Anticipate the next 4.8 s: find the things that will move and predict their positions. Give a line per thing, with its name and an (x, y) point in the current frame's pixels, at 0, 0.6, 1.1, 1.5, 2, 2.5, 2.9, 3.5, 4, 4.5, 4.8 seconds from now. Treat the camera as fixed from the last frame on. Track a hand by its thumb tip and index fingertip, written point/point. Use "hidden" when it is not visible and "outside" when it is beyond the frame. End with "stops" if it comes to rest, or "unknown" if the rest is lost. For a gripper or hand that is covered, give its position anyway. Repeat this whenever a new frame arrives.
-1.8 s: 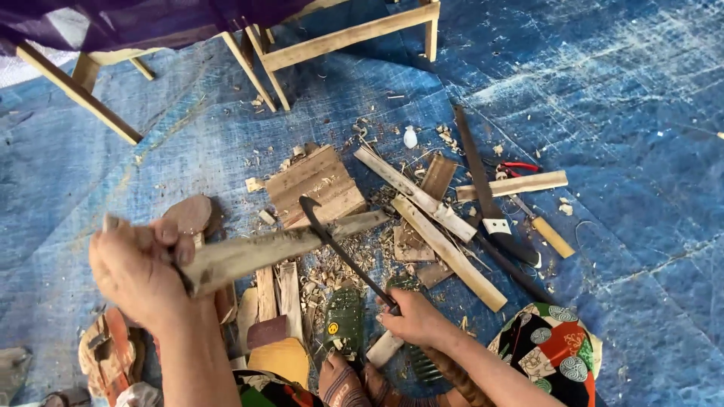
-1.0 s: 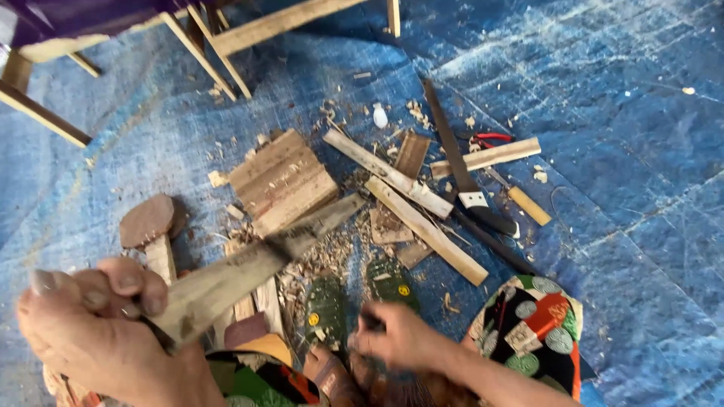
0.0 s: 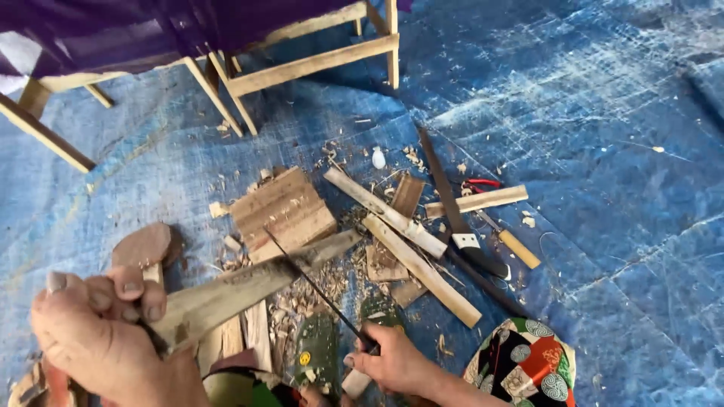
long weathered wooden slat: (249, 285) (244, 282) (240, 281) (238, 280) (234, 279) (234, 280) (231, 283) (231, 294) (219, 300) (212, 311) (209, 310)
hooked machete with wooden handle: (339, 314) (335, 328) (339, 303) (341, 302) (339, 306) (340, 311) (341, 310) (344, 315) (335, 319) (346, 310) (319, 325)
left hand: (54, 291)/(95, 318) (58, 287)/(100, 314) (48, 288)/(88, 317) (52, 280)/(87, 309) (47, 281)/(80, 306) (53, 275)/(87, 302) (52, 274)/(87, 303) (40, 284)/(65, 315) outside/(28, 325) outside/(16, 336) outside/(7, 339)
right hand: (352, 369)/(365, 363) (352, 375)/(359, 366) (356, 356)/(361, 352) (361, 362)/(365, 356) (357, 353)/(364, 349) (359, 365)/(367, 358) (358, 358)/(367, 354) (361, 359)/(368, 356) (350, 362)/(362, 362) (355, 349)/(362, 347) (349, 369)/(360, 365)

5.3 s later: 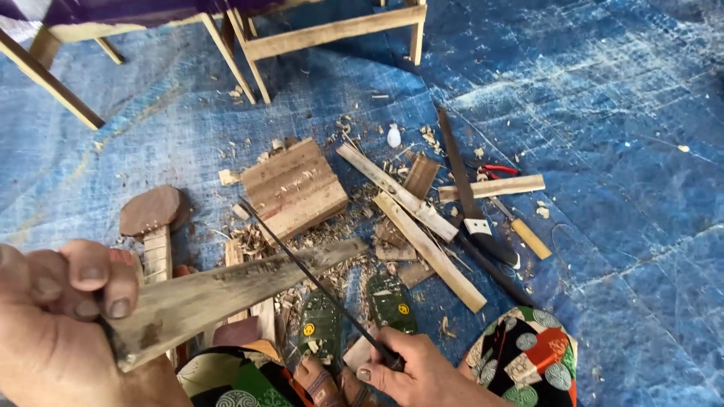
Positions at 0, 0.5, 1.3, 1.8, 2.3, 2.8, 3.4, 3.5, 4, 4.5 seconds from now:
hooked machete with wooden handle: (339, 308) (346, 306) (354, 313) (354, 311) (358, 313) (356, 317) (330, 327) (351, 316) (350, 317) (335, 330)
left hand: outside/(51, 308) (13, 247)/(60, 294) (7, 256)/(54, 301) outside/(45, 293) outside/(30, 292) (1, 268)/(36, 307) outside/(37, 300) outside/(33, 303) outside/(27, 313) (15, 299)/(38, 320)
right hand: (365, 366)/(378, 363) (366, 366)/(378, 362) (364, 359)/(375, 359) (369, 355)/(380, 354) (372, 360)/(385, 359) (371, 368)/(382, 363) (365, 381)/(372, 372) (366, 367)/(373, 362) (360, 367)/(366, 365) (358, 384)/(366, 376)

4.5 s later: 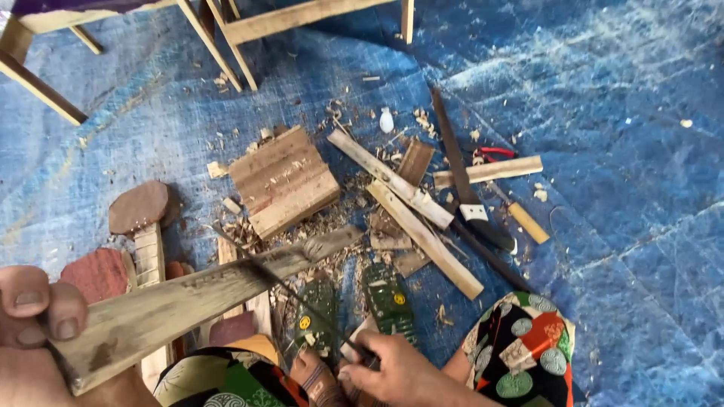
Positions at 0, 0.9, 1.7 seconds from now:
long weathered wooden slat: (195, 297) (207, 299) (212, 273)
hooked machete with wooden handle: (326, 323) (346, 307) (343, 296)
left hand: outside/(10, 331) outside/(7, 322) outside/(17, 274)
right hand: (350, 375)/(358, 367) (357, 351)/(362, 347) (355, 344)/(365, 344)

